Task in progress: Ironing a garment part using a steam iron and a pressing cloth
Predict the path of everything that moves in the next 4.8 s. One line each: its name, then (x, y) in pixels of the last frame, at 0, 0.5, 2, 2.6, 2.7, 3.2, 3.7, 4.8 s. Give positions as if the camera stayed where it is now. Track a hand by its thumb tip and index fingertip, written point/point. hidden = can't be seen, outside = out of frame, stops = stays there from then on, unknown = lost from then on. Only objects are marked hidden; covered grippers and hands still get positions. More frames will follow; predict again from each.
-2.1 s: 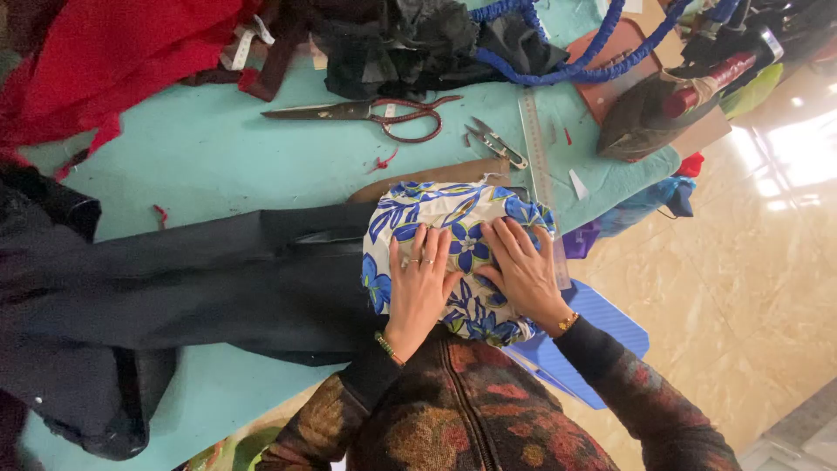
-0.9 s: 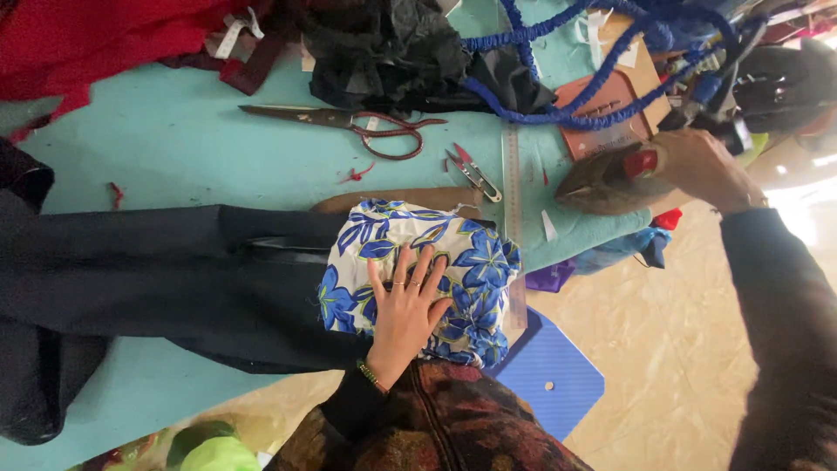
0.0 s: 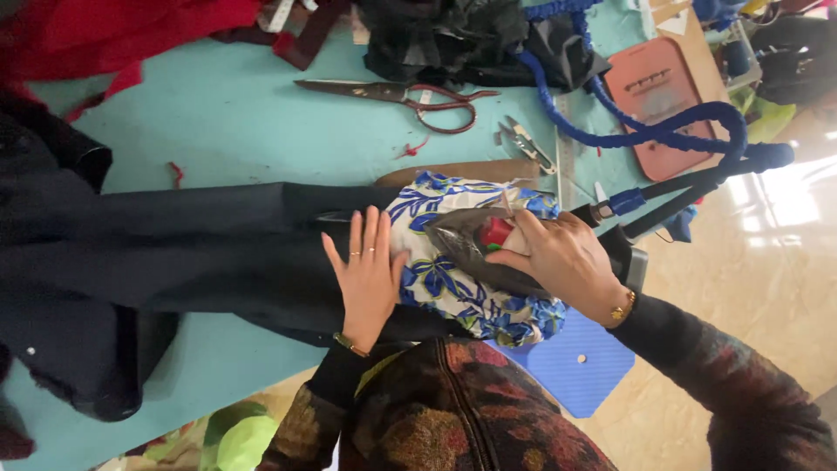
steam iron with red handle: (517, 246) (488, 248) (424, 234) (459, 240) (432, 234) (519, 241) (479, 236) (503, 248)
left hand: (409, 253)/(387, 216) (357, 251)/(347, 222) (343, 191)/(341, 190) (295, 221)/(292, 214) (307, 207)/(306, 200) (407, 264)/(397, 235) (394, 262)/(375, 224) (347, 255)/(336, 233)
right hand: (489, 258)/(523, 228) (474, 261)/(504, 227) (398, 238)/(424, 207) (414, 256)/(442, 216) (381, 248)/(412, 213) (479, 257)/(509, 217) (436, 244)/(467, 213) (468, 253)/(498, 225)

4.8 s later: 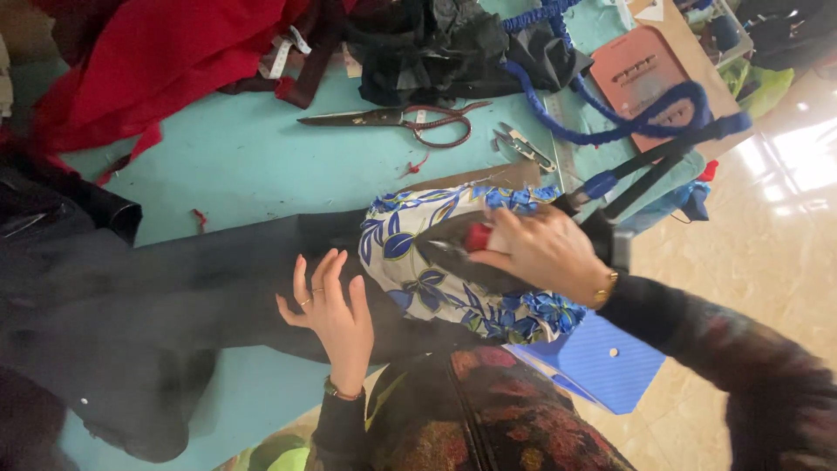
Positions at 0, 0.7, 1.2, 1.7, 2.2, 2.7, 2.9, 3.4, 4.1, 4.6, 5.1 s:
steam iron with red handle: (504, 249) (508, 253) (545, 248) (531, 242) (531, 241) (494, 242) (455, 245) (483, 257) (701, 155) (694, 117) (684, 117)
blue and white floral pressing cloth: (464, 266) (464, 266) (464, 266) (464, 266) (464, 266) (464, 266) (464, 266) (464, 266) (464, 266) (471, 259) (525, 273)
left hand: (358, 274)/(345, 255) (384, 267)/(372, 243) (426, 256)/(409, 228) (403, 255)/(383, 231) (387, 260)/(364, 239) (371, 272)/(347, 247) (364, 273)/(338, 250) (370, 270)/(346, 247) (393, 257)/(361, 236) (380, 246)/(377, 248) (567, 354)/(565, 339)
right hand: (473, 258)/(499, 228) (473, 275)/(499, 234) (518, 261)/(551, 235) (499, 254)/(528, 228) (500, 258)/(530, 225) (454, 256)/(478, 218) (410, 264)/(433, 219) (461, 304)/(475, 251) (719, 122)/(711, 135) (718, 103)/(726, 102) (565, 277)/(540, 290)

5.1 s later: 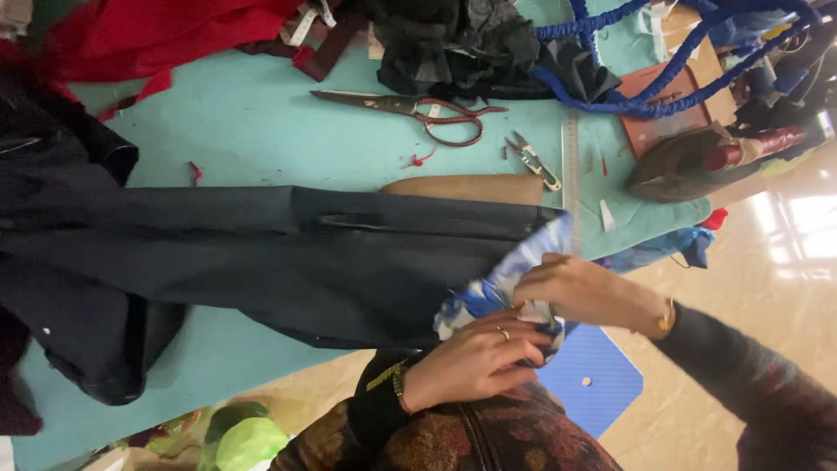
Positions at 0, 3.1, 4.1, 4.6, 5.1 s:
blue and white floral pressing cloth: (513, 288) (447, 36) stops
black garment with leather trim: (209, 255) (245, 342) (321, 251) (309, 248) (294, 247)
left hand: (536, 376)/(538, 361) (51, 388)/(21, 373) (332, 155)/(318, 127) (355, 211)/(361, 171) (340, 187)/(332, 157)
right hand: (551, 298)/(523, 307) (764, 367)/(763, 393) (632, 224)/(630, 218) (504, 286)/(513, 246) (518, 279)/(525, 243)

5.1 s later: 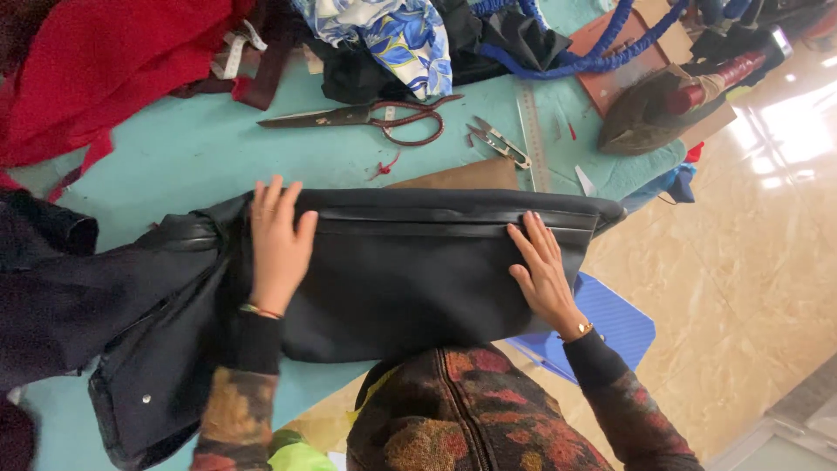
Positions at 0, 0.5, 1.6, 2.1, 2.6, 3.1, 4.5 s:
blue and white floral pressing cloth: (388, 37) (388, 37) (713, 192) (516, 288) (485, 304) (508, 321) (440, 245)
black garment with leather trim: (281, 285) (258, 288) (253, 293) stops
left hand: (313, 213)/(298, 186) (448, 255)/(431, 223) (464, 269)/(458, 242) (458, 274)/(462, 271) (416, 273)/(432, 269) (372, 286)/(385, 290) (501, 271)/(487, 232)
right hand: (511, 265)/(511, 228) (445, 80)/(460, 69) outside (486, 287)/(499, 252) (529, 296)/(537, 290) (589, 293)/(598, 283) (475, 258)/(478, 221)

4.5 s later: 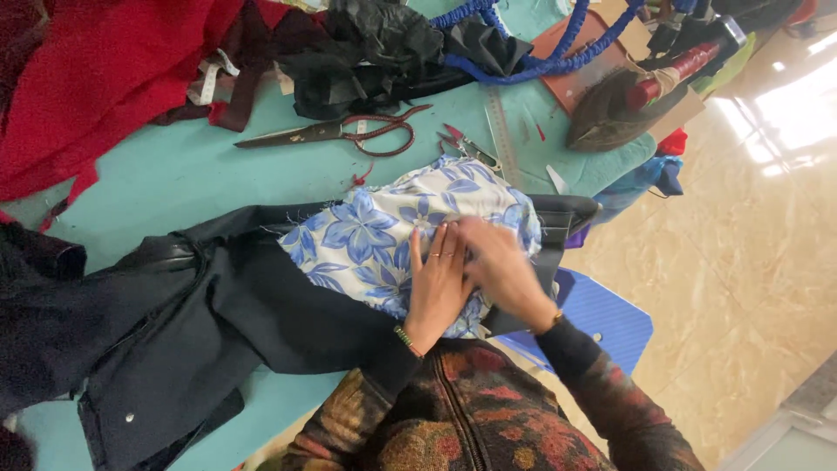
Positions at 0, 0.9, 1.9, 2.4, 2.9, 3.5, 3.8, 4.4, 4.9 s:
steam iron with red handle: (634, 105) (634, 105) (527, 249) (436, 248) (510, 252) (504, 250) (483, 249) (329, 241) (490, 245)
blue and white floral pressing cloth: (416, 249) (435, 241) (395, 257) (403, 261) (406, 255) (414, 271) (394, 267) stops
left hand: (479, 271)/(462, 233) (474, 268)/(449, 233) (439, 257)/(429, 247) (317, 228)/(304, 224) (347, 215)/(337, 215) (380, 273)/(372, 246) (313, 256)/(302, 228) (226, 257)/(206, 232) (229, 265)/(213, 238)
right hand: (452, 259)/(453, 223) (665, 111)/(683, 55) (520, 248)/(539, 216) (400, 253)/(428, 219) (492, 256)/(520, 225) (468, 258)/(498, 233) (447, 258)/(477, 223) (278, 249)/(308, 222) (473, 248)/(507, 227)

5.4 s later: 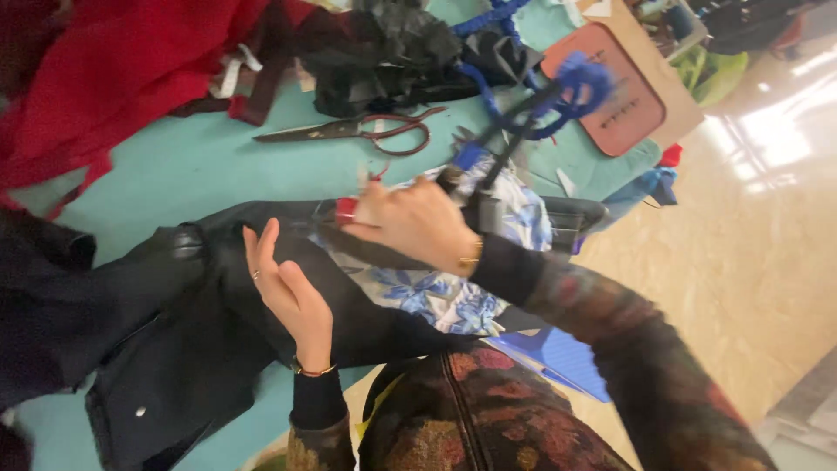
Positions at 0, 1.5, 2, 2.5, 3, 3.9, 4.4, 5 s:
steam iron with red handle: (392, 233) (479, 234) (457, 233) (362, 226) (460, 236) (493, 235) (478, 233) (528, 239)
left hand: (282, 262)/(274, 225) (396, 256)/(371, 223) (378, 252)/(346, 221) (317, 290)/(295, 255) (317, 279)/(305, 247) (379, 255)/(359, 230) (381, 255)/(355, 232) (389, 276)/(362, 251)
right hand: (345, 232)/(377, 201) (456, 238)/(483, 215) (427, 235)/(448, 205) (310, 241)/(345, 217) (426, 244)/(455, 213) (469, 239)/(499, 210) (452, 242)/(483, 213) (522, 241)/(530, 228)

